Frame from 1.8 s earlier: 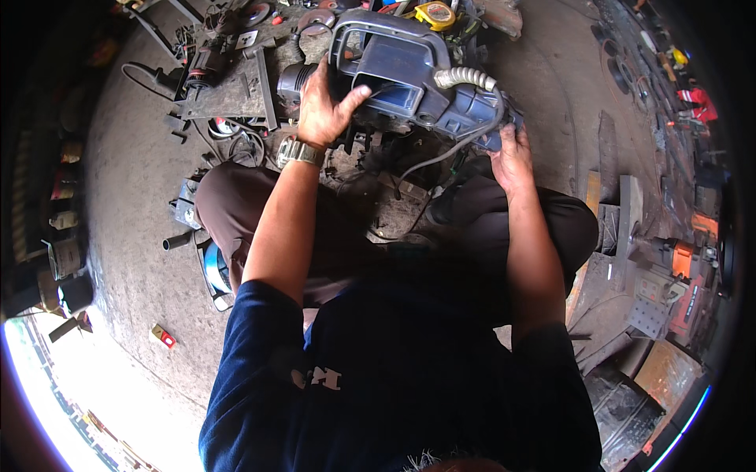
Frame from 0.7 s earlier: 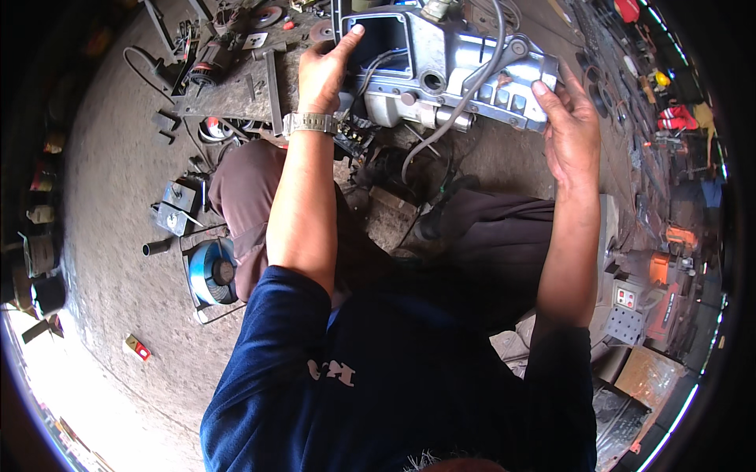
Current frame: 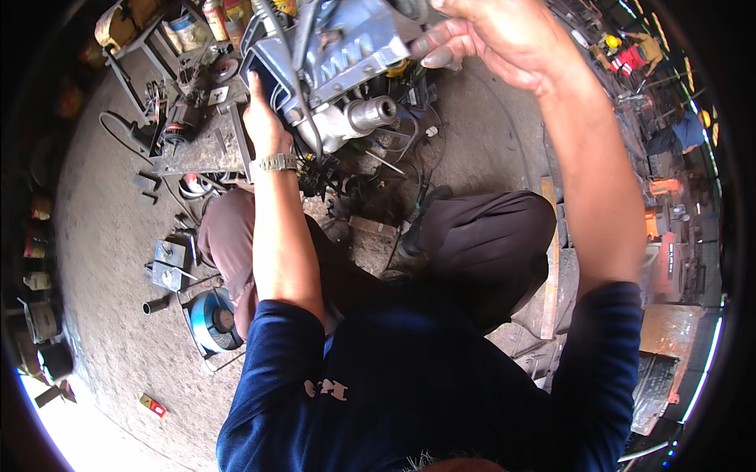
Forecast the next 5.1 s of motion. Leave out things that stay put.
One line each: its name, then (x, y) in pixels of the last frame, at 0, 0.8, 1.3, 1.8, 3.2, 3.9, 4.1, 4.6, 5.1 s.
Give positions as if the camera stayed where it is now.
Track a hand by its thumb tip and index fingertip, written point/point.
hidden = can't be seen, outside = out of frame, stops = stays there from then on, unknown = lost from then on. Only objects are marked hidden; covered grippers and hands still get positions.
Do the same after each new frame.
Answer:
gray metal drill machine with cord: (337, 65) (301, 66) (271, 70) (262, 58) (252, 85) (239, 95) (240, 95) (265, 83) (269, 94)
left hand: (253, 73)/(272, 81) (240, 74)/(258, 72) (236, 81)/(250, 84) (241, 84)/(250, 83) (222, 60)/(223, 44) (199, 72)/(214, 54) (208, 76)/(223, 62) (236, 95)/(248, 88) (243, 96)/(254, 91)
right hand: (436, 5)/outside outside outside outside (249, 9)/(217, 1) (225, 5)/(196, 3) (227, 2)/outside outside outside/(210, 1)

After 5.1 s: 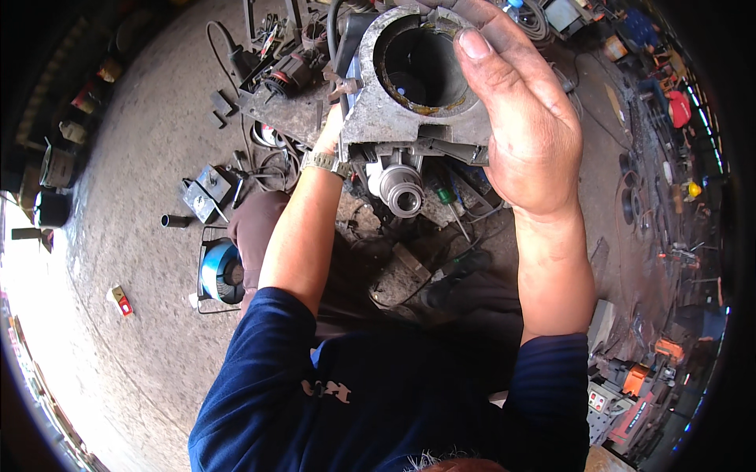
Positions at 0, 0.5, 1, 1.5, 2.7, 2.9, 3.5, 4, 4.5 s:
gray metal drill machine with cord: (404, 118) (417, 128) (431, 139) (443, 123) (434, 106) (429, 110) (433, 118) (428, 110) (426, 106)
right hand: (467, 35)/(418, 1) (501, 64)/(445, 14) (532, 86)/(473, 23) (541, 69)/(482, 16) (520, 31)/outside (515, 39)/outside (497, 39)/(447, 5) (490, 28)/outside (500, 26)/outside

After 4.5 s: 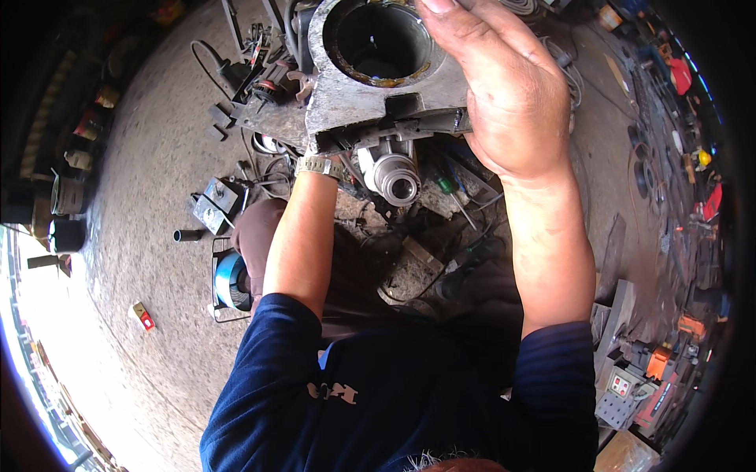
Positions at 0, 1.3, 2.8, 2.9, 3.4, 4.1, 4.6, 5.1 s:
gray metal drill machine with cord: (382, 100) (382, 118) (382, 59) (379, 54) (381, 54) (382, 56) (382, 60) (403, 77)
right hand: outside (432, 22)/outside outside outside outside outside outside outside

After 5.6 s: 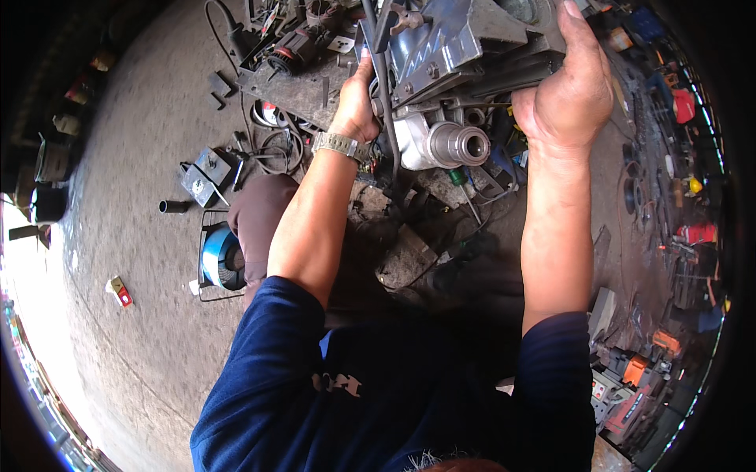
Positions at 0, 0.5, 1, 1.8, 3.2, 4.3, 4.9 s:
gray metal drill machine with cord: (443, 71) (439, 73) (415, 92) (412, 86) (430, 111) (476, 123) (468, 116)
left hand: (362, 54)/(394, 64) (369, 81)/(379, 86) (367, 90)/(369, 81) (365, 92)/(362, 81) (387, 89)/(390, 85) (410, 85)/(409, 90) (410, 138)/(398, 125)
right hand: (582, 13)/outside (552, 15)/outside (495, 40)/(461, 12) (484, 41)/(456, 18) (461, 25)/(444, 27) (532, 217)/(515, 167) (492, 163)/(507, 155)

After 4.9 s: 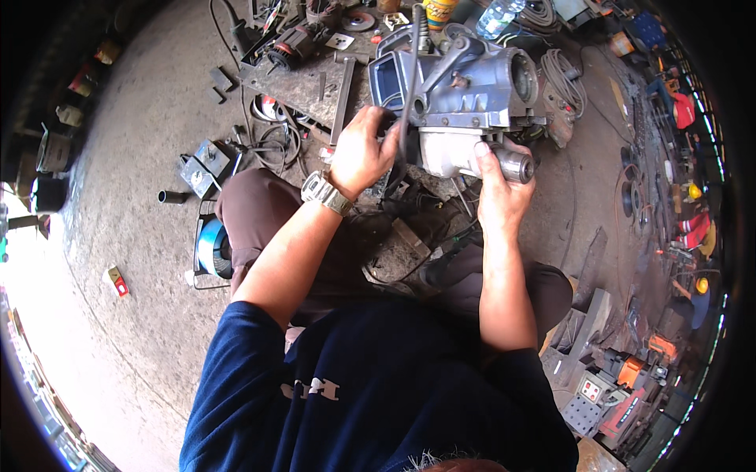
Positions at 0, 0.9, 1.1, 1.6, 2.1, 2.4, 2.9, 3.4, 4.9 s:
gray metal drill machine with cord: (455, 106) (448, 108) (435, 95) (427, 98) (416, 92) (431, 91) (430, 100) (419, 88) (382, 76)
left hand: (399, 128)/(388, 115) (347, 59)/(346, 67) (366, 15)/(376, 30) (367, 14)/(379, 22) (350, 27)/(351, 38) (350, 43)/(348, 24) (330, 53)/(325, 30) (314, 47)/(317, 61) (285, 72)/(287, 76)
right hand: (478, 150)/(494, 144) (468, 152)/(489, 146) (454, 145)/(479, 136) (450, 138)/(474, 125) (466, 124)/(475, 119) (489, 121)/(489, 118) (493, 128)/(494, 125) (489, 98)/(482, 87) (482, 115)/(486, 105)

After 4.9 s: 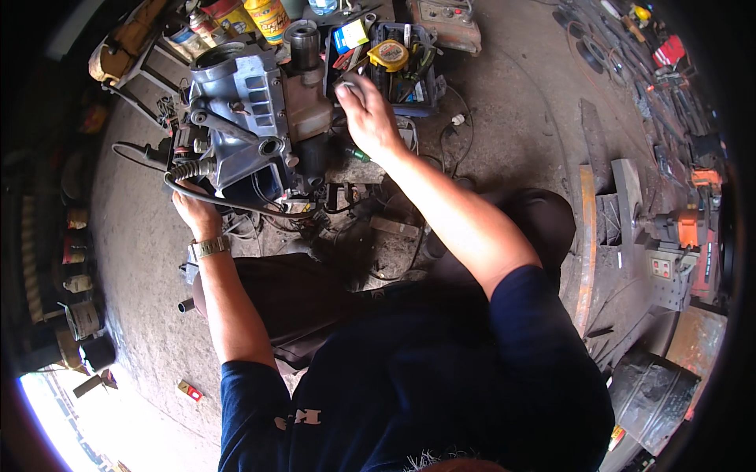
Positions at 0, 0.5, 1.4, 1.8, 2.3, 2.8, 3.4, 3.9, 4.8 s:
gray metal drill machine with cord: (257, 118) (253, 124) (259, 122) (259, 127) (262, 130) (267, 129) (259, 131) (248, 133) (270, 122)
yellow tape measure: (389, 54) (389, 54) (386, 52) (389, 53) (389, 53) (387, 56) (384, 59) (399, 25) (386, 64)
right hand: (337, 92)/(344, 76) (428, 130)/(421, 115) (374, 70)/(373, 62) (381, 102)/(368, 91) (371, 80)/(366, 74) (369, 76)/(365, 58) (385, 72)/(374, 43) (393, 37)/(411, 17) (435, 70)/(425, 60)

